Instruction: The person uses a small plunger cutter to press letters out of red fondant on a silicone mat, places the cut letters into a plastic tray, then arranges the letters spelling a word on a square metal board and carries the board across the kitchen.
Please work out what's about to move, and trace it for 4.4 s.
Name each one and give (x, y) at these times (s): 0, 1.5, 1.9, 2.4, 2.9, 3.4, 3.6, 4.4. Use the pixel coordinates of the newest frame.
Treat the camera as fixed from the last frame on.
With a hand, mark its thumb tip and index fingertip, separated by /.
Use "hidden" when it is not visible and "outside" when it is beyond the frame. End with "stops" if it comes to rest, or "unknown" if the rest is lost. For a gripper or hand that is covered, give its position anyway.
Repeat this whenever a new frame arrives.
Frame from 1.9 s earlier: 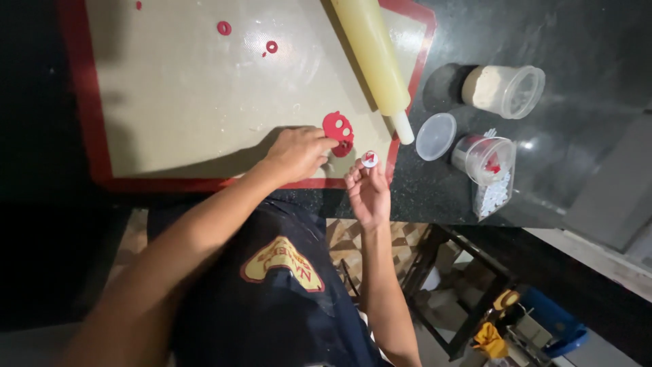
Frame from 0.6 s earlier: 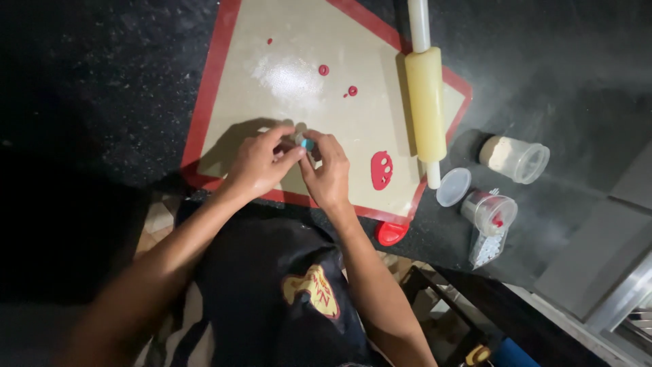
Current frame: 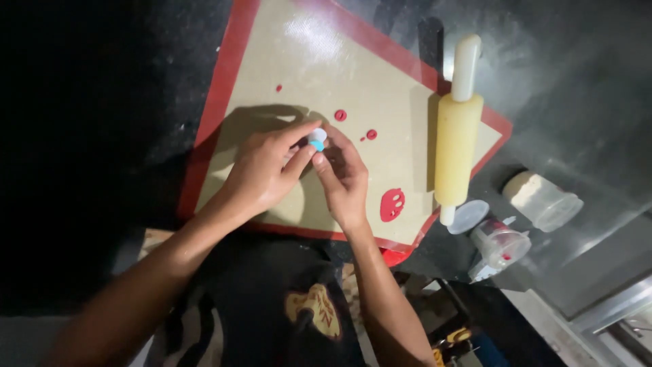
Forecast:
white and teal plunger cutter (N): (317, 140) (363, 121) (364, 121) (365, 122) (369, 127) stops
left hand: (314, 149)/(317, 120) (362, 127)/(368, 104) (364, 126)/(368, 105) (362, 128)/(367, 114) (368, 135)/(370, 108) (366, 135)/(370, 117) (371, 134)/(372, 114) (373, 136)/(373, 116)
right hand: (319, 155)/(327, 128) (368, 130)/(364, 115) (369, 132)/(366, 118) (369, 132)/(367, 117) (374, 136)/(372, 119) (373, 138)/(372, 124) (376, 136)/(370, 125) (379, 139)/(377, 123)

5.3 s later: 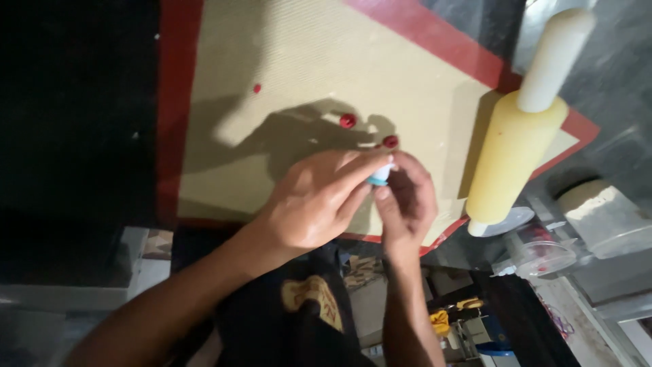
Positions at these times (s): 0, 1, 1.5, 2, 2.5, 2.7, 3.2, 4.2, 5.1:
white and teal plunger cutter (N): (380, 175) (372, 170) (363, 169) (367, 178) (365, 178) (365, 183) (344, 216) (347, 220) (326, 200)
red fondant letter N: hidden hidden hidden hidden (365, 162) (368, 166) (362, 216) (362, 219) (375, 170)
left hand: (370, 183)/(384, 150) (369, 184)/(381, 152) (357, 177)/(365, 146) (354, 184)/(367, 156) (355, 183)/(370, 158) (356, 188)/(374, 160) (340, 236)/(352, 202) (348, 233)/(354, 201) (328, 217)/(329, 183)
right hand: (382, 188)/(397, 157) (370, 190)/(378, 162) (365, 186)/(366, 161) (364, 188)/(370, 167) (363, 195)/(372, 181) (362, 210)/(379, 187) (361, 231)/(363, 191) (357, 231)/(365, 195) (377, 193)/(377, 156)

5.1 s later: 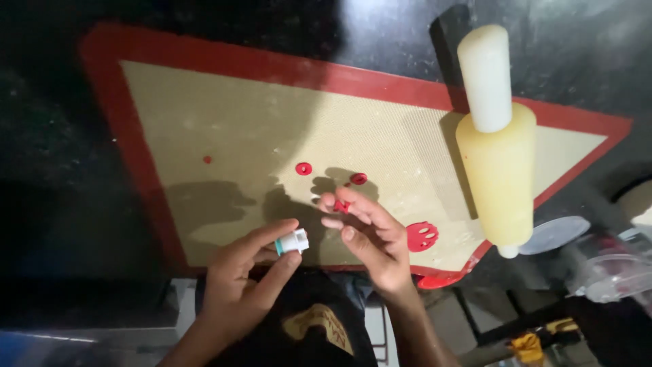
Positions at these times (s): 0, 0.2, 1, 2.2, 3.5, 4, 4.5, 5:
white and teal plunger cutter (N): (291, 243) (279, 243) (247, 212) (247, 205) (312, 244) (516, 335) outside outside
red fondant letter N: (341, 206) (319, 219) (272, 184) (263, 192) hidden hidden hidden hidden
left hand: (295, 260)/(293, 226) (281, 257)/(280, 222) (254, 222)/(251, 192) (253, 214)/(253, 188) (320, 252)/(321, 233) (491, 321)/(496, 296) (504, 334)/(507, 303) (502, 339)/(509, 309)
right hand: (346, 229)/(341, 191) (347, 220)/(346, 181) (321, 177)/(318, 149) (318, 176)/(318, 161) (495, 343)/(510, 333) (527, 365)/(543, 355) outside (651, 271)/outside

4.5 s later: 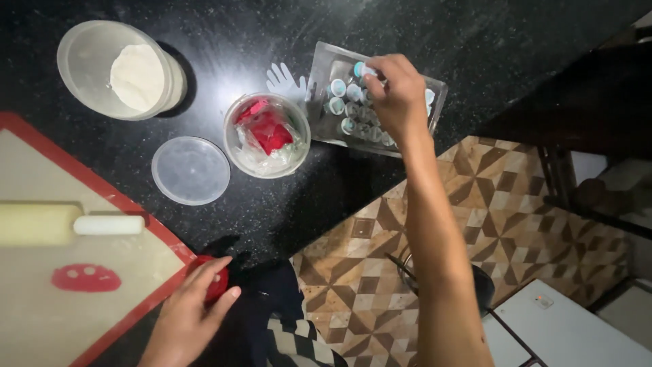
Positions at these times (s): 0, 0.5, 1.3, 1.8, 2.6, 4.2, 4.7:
white and teal plunger cutter (N): (365, 70) (355, 80) (353, 77) (353, 77) hidden hidden hidden
white and teal plunger cutter (M): hidden hidden hidden (356, 95) (252, 259) outside outside
left hand: (235, 291)/(224, 256) (240, 297)/(231, 260) (232, 309)/(222, 273) (224, 314)/(211, 280) (204, 317)/(205, 283) outside unknown
right hand: (370, 75)/(372, 66) (355, 77)/(357, 74) (356, 105)/(352, 90) (364, 103)/(351, 89) (259, 263)/(254, 244) outside unknown

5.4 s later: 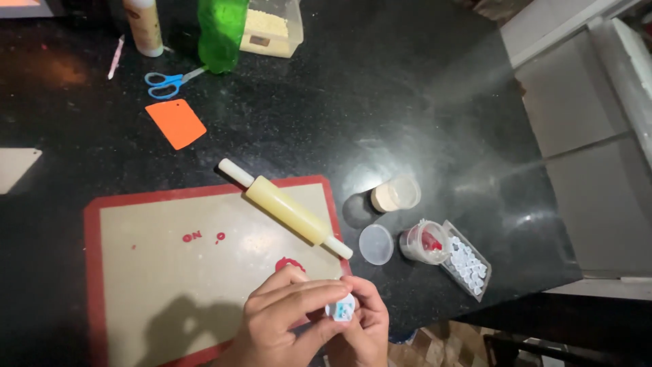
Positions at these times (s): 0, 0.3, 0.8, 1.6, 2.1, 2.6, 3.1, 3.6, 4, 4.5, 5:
white and teal plunger cutter (M): (342, 308) (323, 301) (320, 314) (313, 309) (280, 315) (268, 356) (300, 281) (290, 276) hidden hidden hidden
left hand: (340, 317)/(340, 286) (321, 312)/(318, 279) (314, 314)/(311, 295) (313, 315)/(307, 292) (276, 325)/(270, 305) (254, 334)/(250, 355) (227, 318)/(231, 325) (220, 308)/(226, 313) (205, 293)/(199, 295) (200, 294)/(195, 296) (205, 294)/(200, 296)
right hand: (346, 316)/(347, 281) (330, 309)/(326, 282) (326, 317)/(327, 301) (322, 316)/(321, 296) (300, 319)/(291, 305) (275, 352)/(268, 348) (298, 287)/(300, 276) (290, 280)/(291, 272) (296, 280)/(293, 271) stops

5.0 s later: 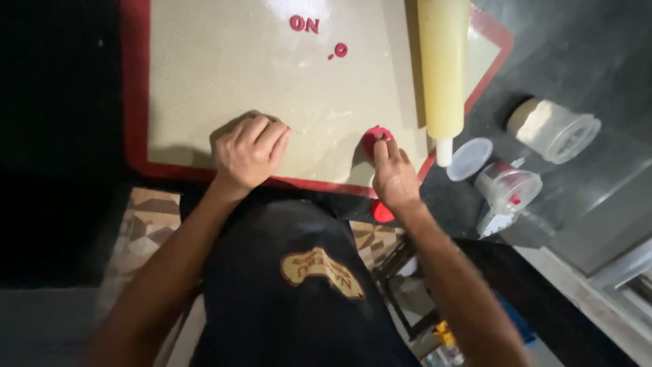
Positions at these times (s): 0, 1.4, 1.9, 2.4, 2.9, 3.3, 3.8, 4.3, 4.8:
white and teal plunger cutter (M): hidden hidden (393, 175) (403, 187) (405, 202) (428, 207) (417, 243) (385, 281) (373, 278)
rolled red fondant piece: (377, 141) (382, 144) (383, 159) (393, 174) (384, 189) (411, 199) (403, 230) stops
red fondant letter M: hidden hidden hidden hidden hidden hidden (418, 244) (384, 281) (370, 279)
left hand: (289, 133)/(282, 130) (378, 169)/(377, 148) (364, 165)/(366, 149) (364, 171)/(362, 156) (362, 177)/(361, 160) (361, 178)/(360, 161) (375, 235)/(382, 216) (364, 314)/(362, 310) (356, 301)/(349, 297)
right hand: (380, 165)/(379, 152) (380, 169)/(383, 153) (388, 179)/(398, 171) (399, 195)/(410, 195) (415, 200)/(417, 195) (430, 208)/(437, 203) (428, 244)/(421, 232) (409, 262)/(398, 250) (397, 262)/(389, 250)

